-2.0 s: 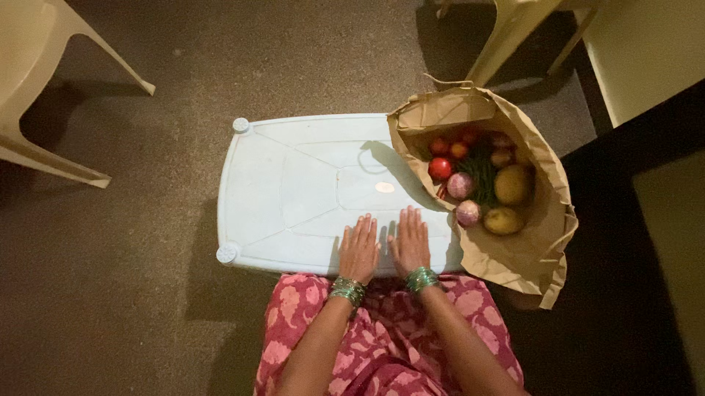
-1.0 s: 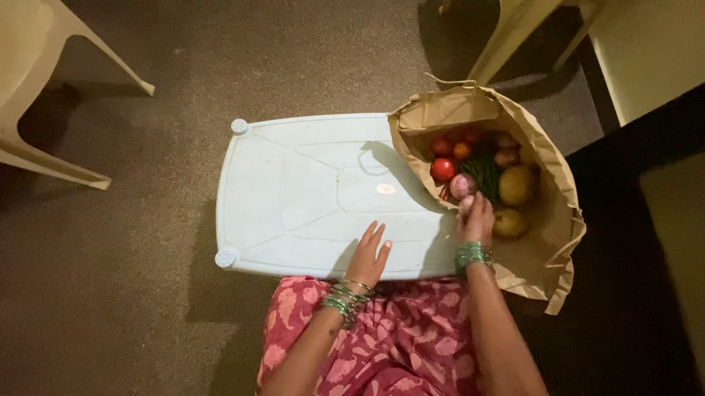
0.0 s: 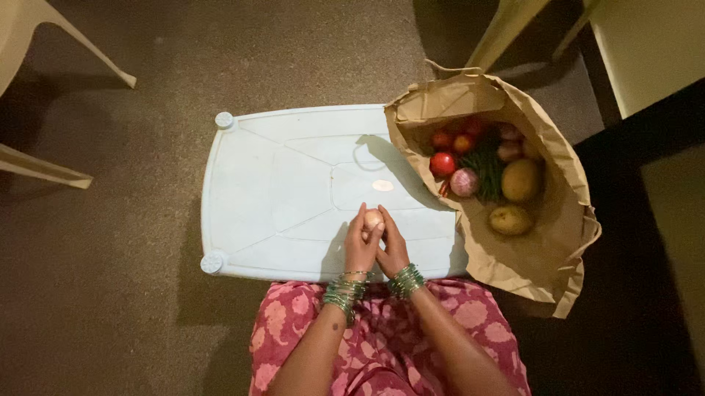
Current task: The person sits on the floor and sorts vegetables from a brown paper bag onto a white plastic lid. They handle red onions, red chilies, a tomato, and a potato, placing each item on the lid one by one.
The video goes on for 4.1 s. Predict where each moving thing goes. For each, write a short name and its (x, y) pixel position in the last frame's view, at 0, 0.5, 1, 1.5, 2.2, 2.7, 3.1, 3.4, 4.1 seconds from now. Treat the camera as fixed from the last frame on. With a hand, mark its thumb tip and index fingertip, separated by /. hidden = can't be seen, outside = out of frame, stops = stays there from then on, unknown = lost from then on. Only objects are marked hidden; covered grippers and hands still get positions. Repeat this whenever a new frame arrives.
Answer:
left hand: (381, 225)/(362, 203) (382, 229)/(368, 204) (359, 218)/(362, 212) (374, 223)/(360, 204) (374, 220)/(361, 205) (383, 225)/(366, 201) (387, 228)/(371, 199) (376, 227)/(362, 203) (384, 229)/(367, 203)
right hand: (366, 236)/(380, 205) (365, 233)/(378, 202) (361, 242)/(361, 210) (366, 233)/(375, 203) (368, 234)/(373, 202) (365, 231)/(379, 201) (366, 232)/(380, 202) (370, 236)/(370, 206) (366, 233)/(380, 200)

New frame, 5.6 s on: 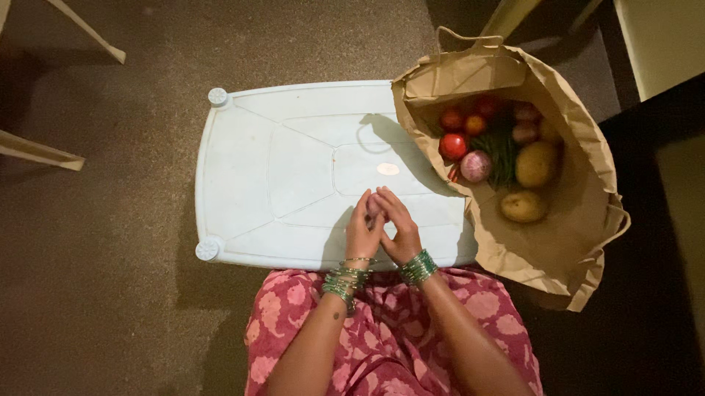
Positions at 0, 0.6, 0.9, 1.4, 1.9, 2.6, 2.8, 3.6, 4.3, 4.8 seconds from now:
left hand: (382, 213)/(367, 190) (382, 216)/(367, 188) (391, 216)/(372, 189) (391, 217)/(373, 190) (385, 213)/(371, 191) (373, 206)/(374, 190) (362, 207)/(370, 196) (376, 209)/(371, 198) (367, 205)/(365, 198) (367, 205)/(359, 191)
right hand: (377, 224)/(376, 193) (378, 225)/(377, 194) (374, 222)/(389, 188) (370, 225)/(387, 190) (371, 222)/(384, 189) (371, 226)/(384, 191) (377, 219)/(379, 191) (385, 211)/(377, 201) (377, 216)/(375, 193) (375, 223)/(378, 193)

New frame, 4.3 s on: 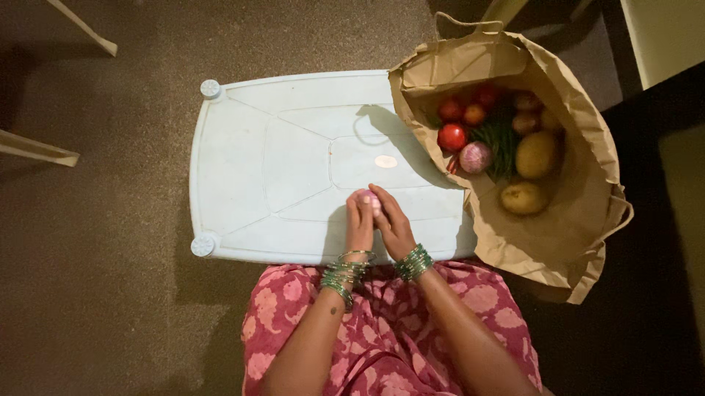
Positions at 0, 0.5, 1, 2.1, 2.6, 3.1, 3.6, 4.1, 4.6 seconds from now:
red onion: (369, 202) (367, 201) (380, 199) (378, 203) (377, 202) (378, 201) (378, 202) (381, 202) (383, 206)
left hand: (365, 198)/(363, 191) (365, 198)/(357, 184) (386, 206)/(370, 186) (388, 208)/(370, 183) (387, 210)/(369, 184) (386, 208)/(369, 183) (389, 210)/(370, 183) (391, 206)/(374, 184) (367, 197)/(378, 193)
right hand: (375, 210)/(374, 185) (374, 217)/(376, 186) (374, 213)/(384, 184) (373, 221)/(383, 183) (371, 220)/(383, 185) (371, 219)/(383, 185) (370, 221)/(384, 184) (374, 220)/(388, 181) (376, 215)/(384, 188)

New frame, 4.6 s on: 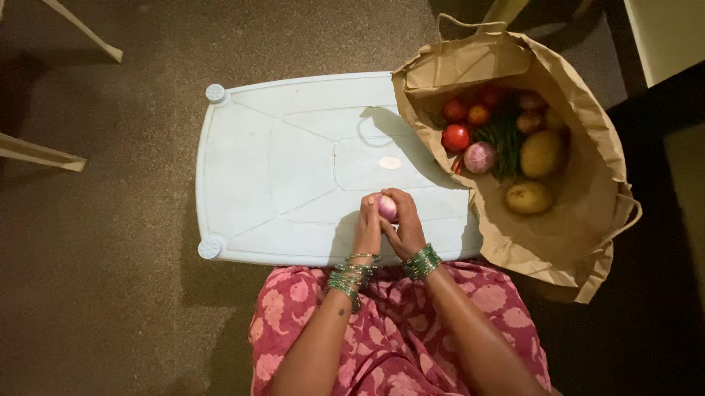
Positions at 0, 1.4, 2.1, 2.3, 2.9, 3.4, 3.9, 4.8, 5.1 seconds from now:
red onion: (386, 208) (393, 212) (388, 213) (391, 214) (390, 210) (381, 208) (379, 209) (375, 208) (366, 211)
left hand: (370, 198)/(381, 195) (380, 205)/(385, 207) (371, 200)/(379, 206) (392, 210)/(386, 201) (376, 203)/(382, 196) (375, 201)/(375, 193) (384, 206)/(379, 200) (367, 201)/(373, 200) (355, 201)/(371, 199)
right hand: (379, 217)/(386, 190) (410, 197)/(392, 201) (392, 206)/(389, 197) (407, 199)/(392, 199) (386, 207)/(390, 197) (384, 209)/(379, 191) (375, 216)/(380, 193) (383, 209)/(377, 190) (369, 222)/(361, 197)

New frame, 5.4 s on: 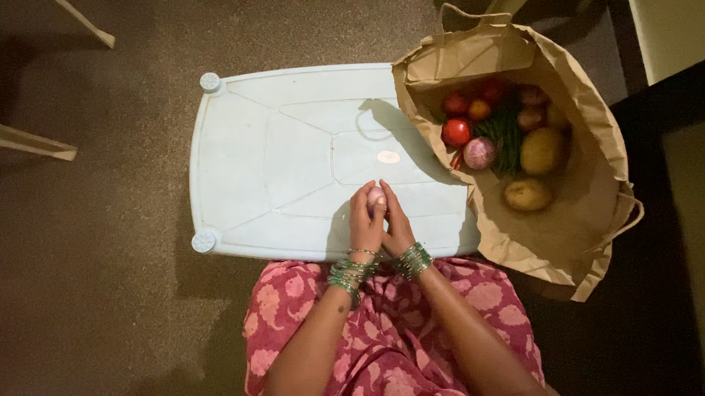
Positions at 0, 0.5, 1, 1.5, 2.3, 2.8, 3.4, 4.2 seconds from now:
red onion: (376, 200) (367, 196) (378, 197) (373, 198) (320, 191) (310, 188) (314, 188) (319, 187)
left hand: (380, 198)/(372, 182) (358, 193)/(359, 178) (377, 197)/(370, 180) (365, 195)/(361, 178) (312, 193)/(309, 180) (310, 195)/(302, 175) (316, 195)/(302, 174) (312, 187)/(309, 168)
right hand: (368, 221)/(383, 181) (374, 213)/(377, 183) (384, 204)/(386, 184) (382, 201)/(381, 185) (326, 200)/(327, 171) (317, 193)/(316, 173) (320, 199)/(323, 172) (353, 196)/(353, 167)

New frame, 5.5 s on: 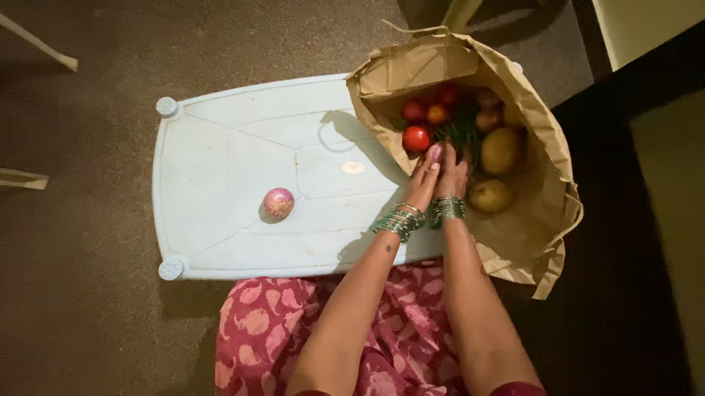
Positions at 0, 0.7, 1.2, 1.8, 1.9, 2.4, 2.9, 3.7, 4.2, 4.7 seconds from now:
red onion: (437, 155) (441, 165) (339, 237) (338, 231) (338, 225) (337, 218) (332, 214) (343, 215) stops
left hand: (436, 165)/(436, 148) (385, 186)/(389, 178) (332, 230)/(337, 219) (346, 232)/(335, 212) (345, 228)/(332, 209) (345, 222)/(332, 204) (339, 216)/(326, 197) (346, 219)/(335, 197) stops
right hand: (446, 150)/(452, 145) (432, 176)/(458, 147) (339, 257)/(336, 213) (332, 244)/(340, 203) (332, 244)/(343, 202) (336, 234)/(344, 195) (334, 231)/(342, 195) (335, 233)/(346, 193) stops

